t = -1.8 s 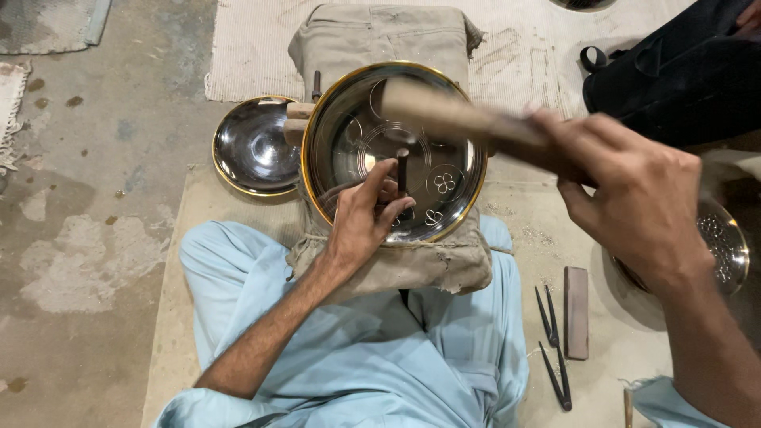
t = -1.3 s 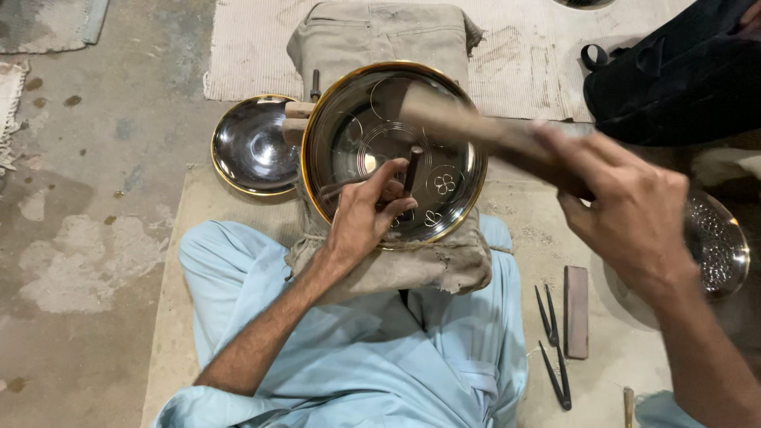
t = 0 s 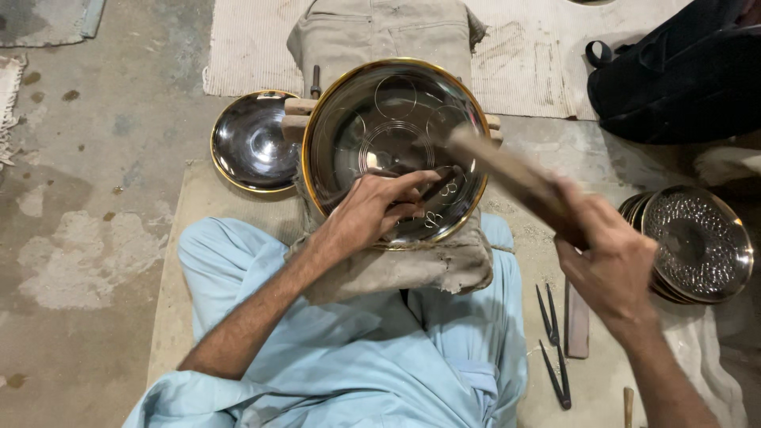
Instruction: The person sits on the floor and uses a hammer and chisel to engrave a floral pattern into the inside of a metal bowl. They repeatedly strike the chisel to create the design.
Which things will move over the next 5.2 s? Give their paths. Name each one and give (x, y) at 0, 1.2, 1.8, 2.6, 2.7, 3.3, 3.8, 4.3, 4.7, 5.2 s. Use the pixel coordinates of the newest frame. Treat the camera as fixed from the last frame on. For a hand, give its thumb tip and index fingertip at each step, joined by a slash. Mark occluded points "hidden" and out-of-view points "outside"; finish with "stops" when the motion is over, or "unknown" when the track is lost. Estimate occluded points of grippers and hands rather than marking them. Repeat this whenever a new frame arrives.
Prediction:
wooden mallet stick: (529, 190) (535, 206) (544, 130) (516, 201) (506, 209) (509, 230) (509, 223) (508, 213) (534, 175) (505, 188)
small metal chisel: (435, 188) (390, 160) (385, 174) (418, 202) (420, 203) (425, 214) (421, 203) (416, 197) (409, 195) (379, 187)
left hand: (418, 213)/(433, 174) (387, 194)/(387, 144) (386, 207)/(378, 154) (401, 228)/(420, 191) (399, 228)/(423, 190) (392, 230)/(427, 202) (399, 227)/(419, 191) (399, 225)/(414, 187) (396, 220)/(406, 182) (391, 213)/(375, 172)
right hand: (563, 227)/(564, 176) (499, 231)/(521, 208) (503, 165)/(528, 144) (515, 249)/(536, 203) (515, 252)/(528, 205) (512, 261)/(521, 218) (518, 246)/(522, 204) (527, 236)/(517, 196) (523, 220)/(543, 160) (523, 227)/(514, 169)

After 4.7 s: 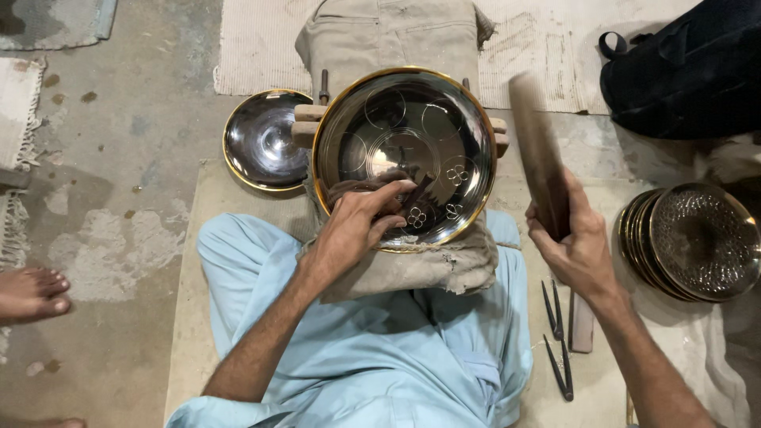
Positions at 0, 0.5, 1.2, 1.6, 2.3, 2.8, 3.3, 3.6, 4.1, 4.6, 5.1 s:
wooden mallet stick: (543, 172) (513, 186) (499, 146) (514, 166) (519, 150) (517, 211) (528, 244) (524, 250) (509, 185) (491, 123) (483, 130)
small metal chisel: (415, 195) (385, 187) (384, 187) (386, 191) (406, 196) (424, 201) (430, 219) (393, 193) (378, 191) stops
left hand: (402, 221)/(412, 182) (397, 213)/(381, 171) (396, 214)/(377, 174) (392, 214)/(383, 176) (401, 220)/(402, 181) (410, 226)/(421, 187) (409, 236)/(431, 201) (395, 216)/(398, 174) (389, 213)/(372, 170) (390, 216)/(377, 176) (389, 217)/(376, 176)
right hand: (532, 218)/(554, 158) (532, 225)/(523, 166) (525, 168)/(491, 133) (525, 180)/(484, 147) (533, 201)/(530, 133) (542, 238)/(537, 195) (528, 278)/(544, 228) (535, 271)/(531, 228) (532, 213)/(501, 169) (518, 172)/(511, 105) (516, 178)/(505, 112)

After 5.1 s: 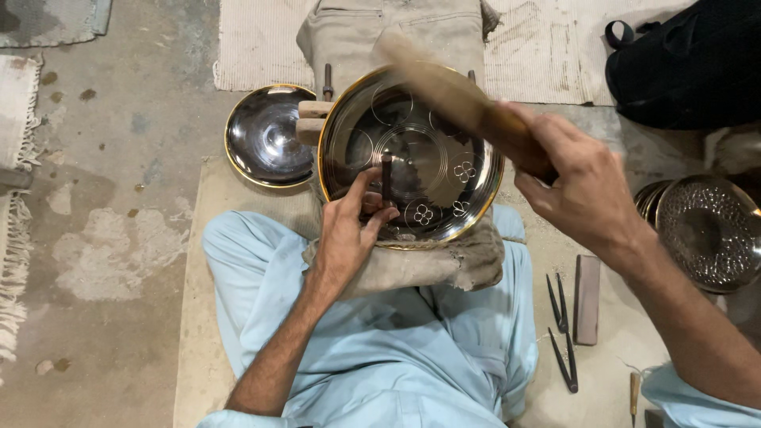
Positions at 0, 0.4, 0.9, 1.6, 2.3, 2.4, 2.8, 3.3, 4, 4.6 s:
wooden mallet stick: (490, 121) (494, 137) (515, 170) (533, 203) (504, 241) (537, 232) (513, 209) (505, 164) (474, 116) (516, 195)
small metal chisel: (386, 182) (393, 183) (393, 183) (426, 208) (430, 211) (426, 198) (414, 190) (387, 182) (371, 185) (429, 195)
left hand: (394, 210)/(380, 169) (395, 214)/(386, 170) (396, 215)/(386, 172) (401, 223)/(434, 194) (392, 217)/(434, 192) (396, 220)/(427, 187) (399, 215)/(415, 178) (389, 209)/(381, 168) (385, 210)/(364, 171) (410, 217)/(436, 182)
right hand: (523, 170)/(513, 102) (536, 179)/(514, 117) (542, 198)/(506, 151) (538, 241)/(559, 194) (516, 272)/(524, 232) (524, 255)/(553, 215) (528, 234)/(520, 192) (526, 191)/(491, 150) (509, 158)/(493, 94) (535, 237)/(535, 181)

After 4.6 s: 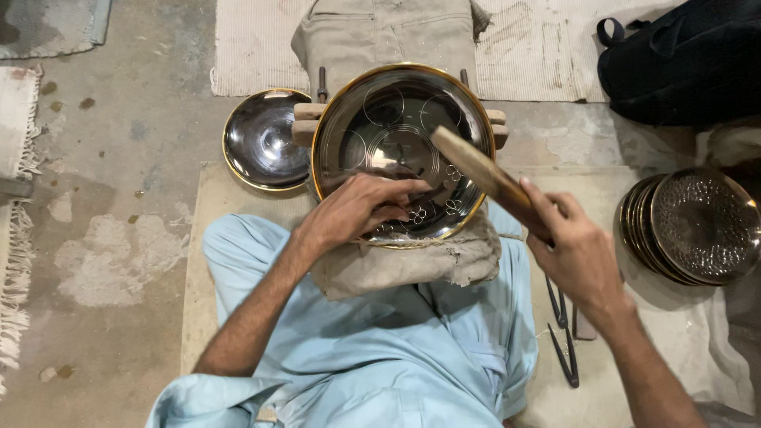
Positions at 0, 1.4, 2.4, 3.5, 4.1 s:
wooden mallet stick: (509, 194) (508, 189) (506, 129) (495, 134) (508, 145)
small metal chisel: (423, 195) (400, 182) (387, 180) (367, 185) (377, 183)
left hand: (405, 218)/(429, 183) (395, 209)/(398, 169) (388, 207)/(379, 166) (388, 202)/(364, 167) (390, 206)/(369, 166)
right hand: (530, 235)/(527, 180) (526, 216)/(513, 176) (515, 178)/(515, 115) (511, 148)/(472, 123) (513, 153)/(474, 135)

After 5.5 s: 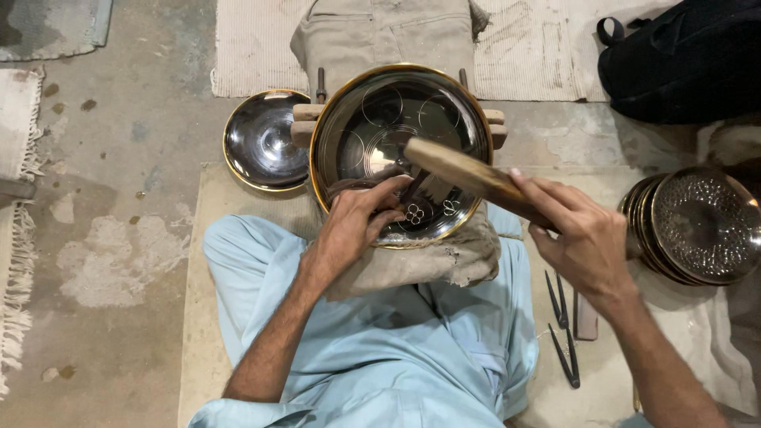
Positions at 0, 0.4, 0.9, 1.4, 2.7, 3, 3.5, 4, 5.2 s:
wooden mallet stick: (509, 193) (522, 158) (496, 100) (545, 165) (499, 167) (481, 147) (513, 164) (517, 190) (493, 235)
small metal chisel: (413, 189) (352, 176) (340, 167) (403, 183) (395, 180) (383, 180) (379, 184) (417, 184) (426, 205)
left hand: (400, 214)/(407, 176) (367, 195)/(351, 157) (355, 198)/(332, 153) (399, 208)/(402, 168) (396, 203)/(391, 167) (396, 203)/(375, 165) (395, 199)/(375, 164) (408, 205)/(417, 167) (414, 206)/(444, 193)
right hand: (528, 220)/(515, 181) (517, 205)/(534, 166) (484, 148)/(499, 112) (456, 223)/(466, 207) (528, 197)/(520, 152) (517, 184)/(499, 123) (522, 169)/(475, 139) (529, 209)/(516, 166) (501, 271)/(512, 246)

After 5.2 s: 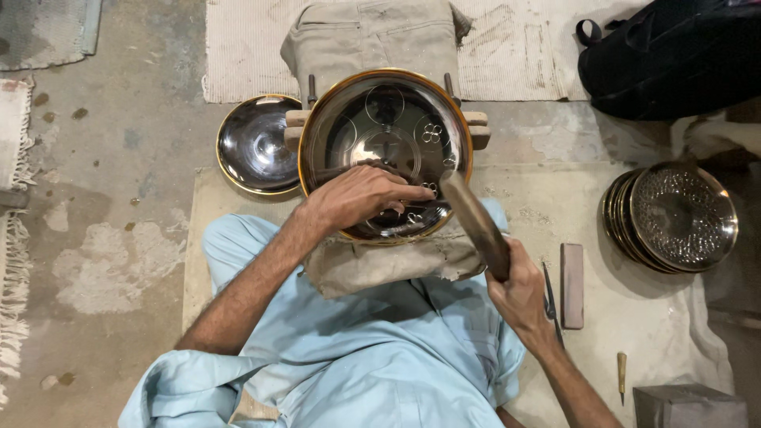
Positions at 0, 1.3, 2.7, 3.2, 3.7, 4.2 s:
wooden mallet stick: (482, 232) (483, 175) (469, 132) (450, 114) (451, 128) (470, 127)
small metal chisel: (414, 203) (403, 178) (362, 174) stops
left hand: (402, 204)/(430, 191) (392, 197)/(399, 162) (378, 188)/(358, 164) (381, 192)/(363, 163) (378, 185)/(353, 168) (381, 187)/(354, 163)
right hand: (491, 267)/(500, 243) (523, 210)/(507, 164) (494, 126)/(439, 108) (496, 136)/(462, 89) (479, 128)/(431, 99) (477, 124)/(424, 108)

